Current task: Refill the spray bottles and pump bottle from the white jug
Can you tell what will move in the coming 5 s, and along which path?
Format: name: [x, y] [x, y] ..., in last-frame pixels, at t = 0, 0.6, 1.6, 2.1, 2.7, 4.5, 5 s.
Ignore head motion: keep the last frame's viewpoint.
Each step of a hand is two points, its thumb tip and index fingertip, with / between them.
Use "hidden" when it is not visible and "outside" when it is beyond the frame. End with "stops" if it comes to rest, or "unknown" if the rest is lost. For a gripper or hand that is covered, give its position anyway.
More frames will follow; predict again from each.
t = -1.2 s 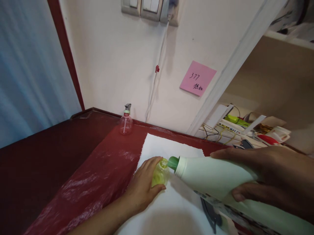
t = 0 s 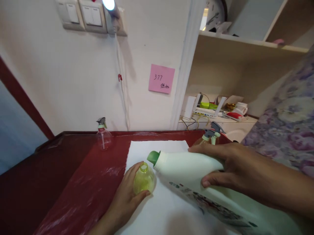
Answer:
white jug with green spout: [216, 188] [204, 180] [206, 173] [205, 174] [204, 173] hidden hidden
left hand: [146, 187]/[142, 164] [148, 194]/[143, 165] [149, 193]/[144, 165] [149, 193]/[144, 165] [150, 193]/[144, 165] stops
right hand: [202, 180]/[186, 154] [197, 178]/[183, 157] [195, 172]/[181, 152] [197, 171]/[179, 153] [197, 171]/[177, 154] unknown

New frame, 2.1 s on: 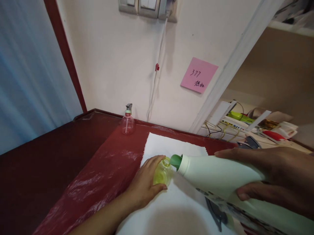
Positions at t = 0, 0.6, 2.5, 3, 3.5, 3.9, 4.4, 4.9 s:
white jug with green spout: [240, 189] [240, 189] hidden hidden [240, 193] [249, 201] [204, 142] [181, 134]
left hand: [166, 186]/[165, 157] [167, 186]/[165, 157] [168, 188]/[165, 158] [168, 187]/[165, 159] [167, 186]/[165, 158] [165, 180]/[163, 156] [164, 178]/[162, 156] [162, 178]/[160, 155]

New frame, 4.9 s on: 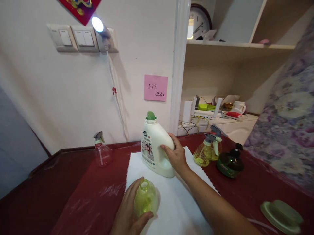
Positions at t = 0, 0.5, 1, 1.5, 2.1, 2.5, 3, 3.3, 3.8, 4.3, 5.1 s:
round yellow spray bottle: [146, 198] [145, 197] [144, 196] [146, 200] [146, 202] [144, 205] [145, 205] [144, 208] [144, 206] stops
grey trigger spray head: [209, 214] [209, 214] [203, 196] [165, 132] [143, 166] [147, 173] [145, 177] [147, 176] [148, 170] [148, 175] [142, 182]
left hand: [148, 208]/[140, 181] [150, 204]/[142, 180] [147, 203]/[140, 179] [148, 210]/[142, 182] [150, 220]/[144, 182] [152, 219]/[144, 183] [150, 223]/[144, 183] [147, 224]/[144, 184] [149, 223]/[144, 184] [150, 223]/[145, 183] [151, 224]/[144, 185]
right hand: [162, 144]/[168, 133] [213, 193]/[205, 184] [215, 210]/[205, 196] [160, 149]/[161, 138] [136, 180]/[136, 171] [142, 188]/[142, 181] [141, 191]/[141, 187] [141, 192]/[143, 188] [144, 194]/[148, 182] [146, 176]/[142, 169] [139, 185]/[141, 190]

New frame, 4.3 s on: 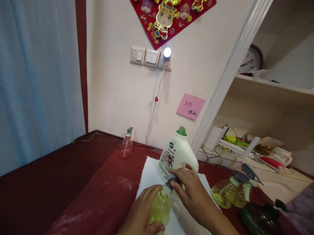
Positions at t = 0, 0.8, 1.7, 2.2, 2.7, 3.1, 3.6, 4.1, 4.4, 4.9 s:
round yellow spray bottle: [160, 207] [160, 209] [159, 203] [162, 209] [166, 211] stops
grey trigger spray head: [171, 181] [164, 185] [160, 177] stops
left hand: [160, 229]/[162, 187] [163, 231]/[162, 189] [166, 210]/[164, 186] [166, 207]/[162, 182] [170, 191]/[164, 187] [173, 193]/[166, 185] [170, 190]/[166, 185] stops
right hand: [173, 181]/[168, 173] [165, 186]/[165, 191] [169, 197]/[164, 180] [163, 187]/[166, 181] [162, 185]/[165, 180] [163, 186]/[166, 181] stops

